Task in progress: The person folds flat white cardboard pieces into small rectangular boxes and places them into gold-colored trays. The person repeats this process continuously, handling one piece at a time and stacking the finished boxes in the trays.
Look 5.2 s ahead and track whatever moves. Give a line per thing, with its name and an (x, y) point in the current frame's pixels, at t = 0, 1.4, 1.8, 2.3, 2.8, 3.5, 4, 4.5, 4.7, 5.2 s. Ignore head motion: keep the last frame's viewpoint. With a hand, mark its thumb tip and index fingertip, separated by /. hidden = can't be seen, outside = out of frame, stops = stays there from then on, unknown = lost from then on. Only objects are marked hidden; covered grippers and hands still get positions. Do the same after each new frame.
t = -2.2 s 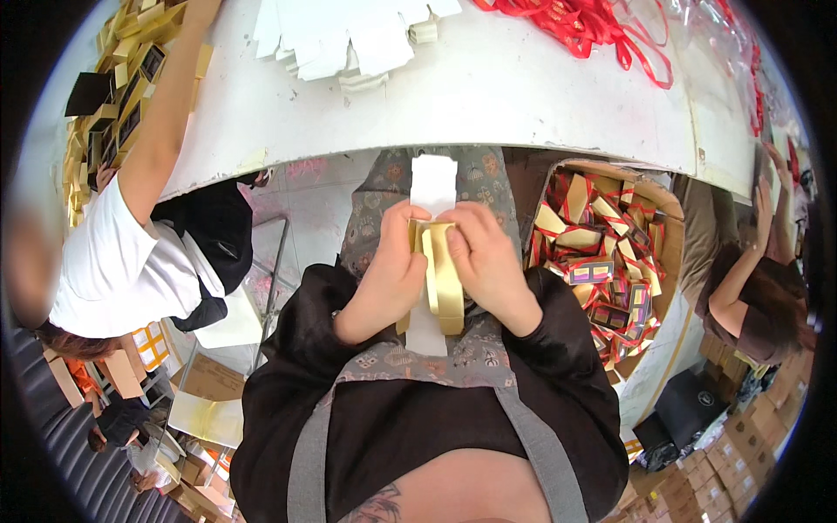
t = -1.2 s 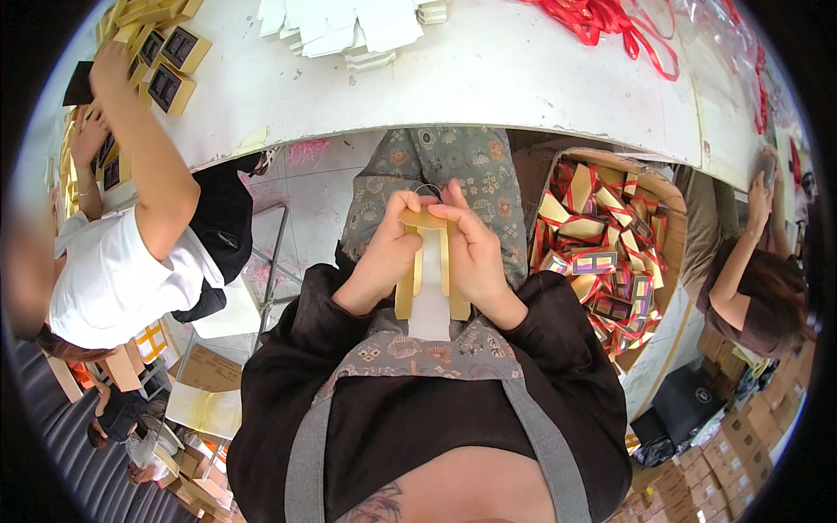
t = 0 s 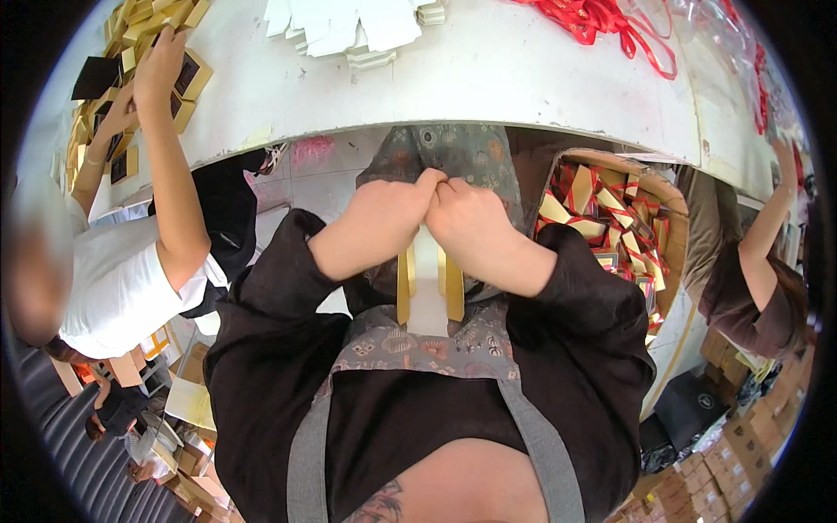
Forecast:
gold and white cardboard box: (429, 268) (444, 259) (444, 268) (441, 285) (437, 289) (281, 56) hidden hidden hidden hidden
gold and white cardboard box: (345, 13) (345, 13) (345, 13) (345, 13) (345, 13) (345, 13) outside (436, 110) (438, 115) (473, 150)
left hand: (420, 214)/(434, 190) (425, 251)/(428, 210) (432, 258)/(432, 219) (426, 268)/(443, 236) (426, 253)/(436, 235) (203, 85)/(219, 56) (252, 61)/(247, 46) (387, 95)/(348, 67) (408, 116)/(375, 89) (451, 183)/(436, 127)
right hand: (450, 226)/(443, 207) (459, 241)/(450, 214) (455, 235)/(460, 227) (456, 258)/(462, 244) (455, 255)/(456, 235) (418, 76)/(439, 23) outside (467, 202)/(447, 136) (477, 153)/(467, 124) (477, 151)/(485, 121)

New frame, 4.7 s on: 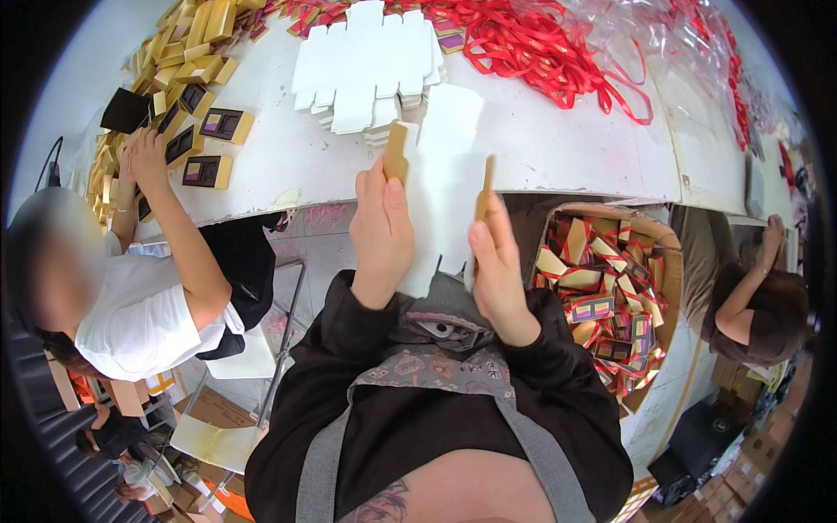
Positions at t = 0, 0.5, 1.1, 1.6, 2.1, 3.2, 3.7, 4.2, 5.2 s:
gold and white cardboard box: (441, 190) (469, 218) (448, 263) (450, 298) (448, 304) (443, 312) (438, 230) (447, 275) (456, 302)
left hand: (416, 189)/(388, 164) (453, 245)/(439, 197) (428, 267)/(425, 206) (434, 289)/(441, 253) (429, 286)/(442, 252) (435, 262)/(443, 244) (400, 242)/(411, 209) (425, 274)/(426, 228) (442, 281)/(443, 249)
right hand: (473, 220)/(465, 193) (474, 217)/(481, 190) (469, 254)/(471, 209) (465, 263)/(461, 257) (469, 269)/(474, 251) (458, 273)/(458, 263) (453, 279)/(455, 271) (464, 259)/(464, 225) (483, 266)/(479, 257)

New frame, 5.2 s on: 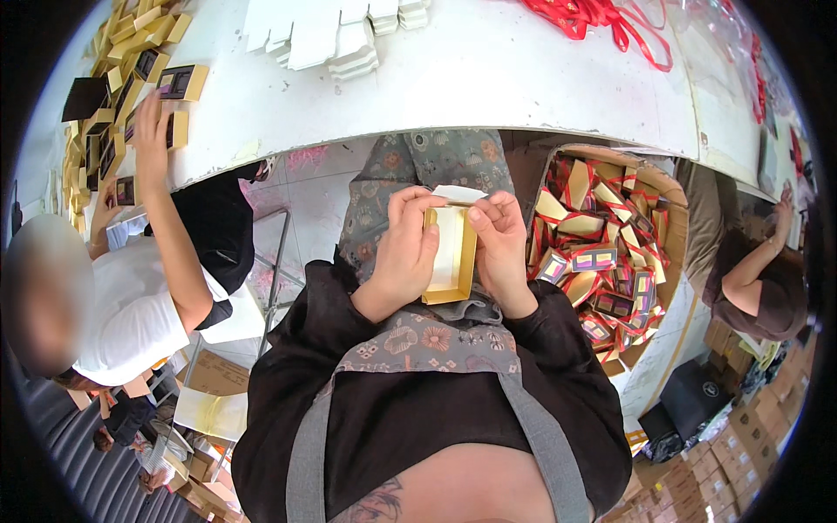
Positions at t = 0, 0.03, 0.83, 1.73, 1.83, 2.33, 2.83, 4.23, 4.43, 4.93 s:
gold and white cardboard box: (449, 251) (448, 253) (445, 279) (394, 184) (391, 185) hidden hidden hidden hidden hidden
gold and white cardboard box: (322, 16) (322, 16) (322, 16) (322, 16) (322, 16) outside (359, 66) (435, 178) (455, 188) (426, 248)
left hand: (431, 229)/(431, 193) (433, 230)/(429, 192) (437, 246)/(451, 215) (365, 214)/(391, 103) (361, 236)/(401, 126) (228, 68)/(239, 42) (229, 124)/(309, 59) (415, 183)/(404, 119) (416, 195)/(404, 116) (403, 240)/(420, 197)
right hand: (479, 212)/(474, 201) (476, 213)/(472, 201) (461, 246)/(461, 228) (416, 226)/(437, 144) (412, 224)/(430, 155) outside (483, 59)/(472, 52) (460, 207)/(471, 168) (482, 197)/(511, 135) (450, 218)/(434, 193)

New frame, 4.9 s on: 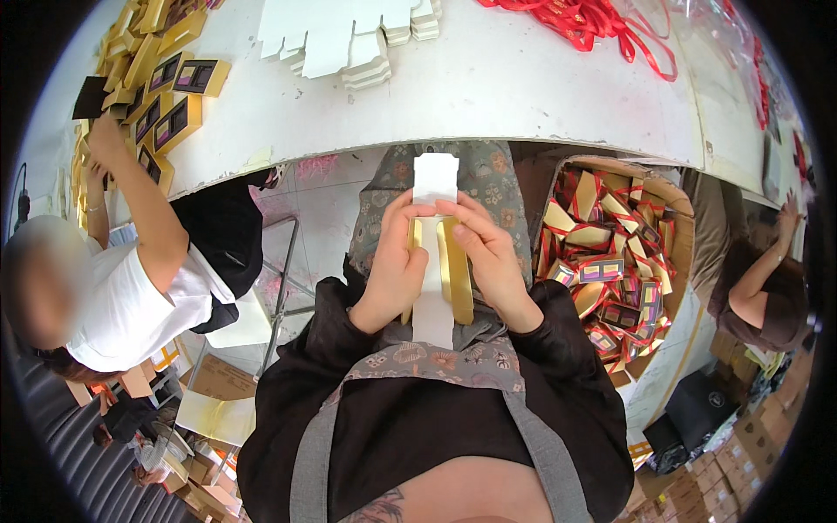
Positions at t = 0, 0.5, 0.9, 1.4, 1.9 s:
gold and white cardboard box: (435, 258) (432, 265) (432, 271) (438, 274) (437, 284)
left hand: (412, 250)/(430, 207) (414, 252)/(426, 207) (419, 254)/(433, 216) (423, 251)/(446, 237) (424, 227)/(447, 183)
right hand: (459, 228)/(443, 203) (452, 230)/(470, 193) (455, 244)/(454, 196) (456, 229)/(452, 207) (455, 229)/(452, 218)

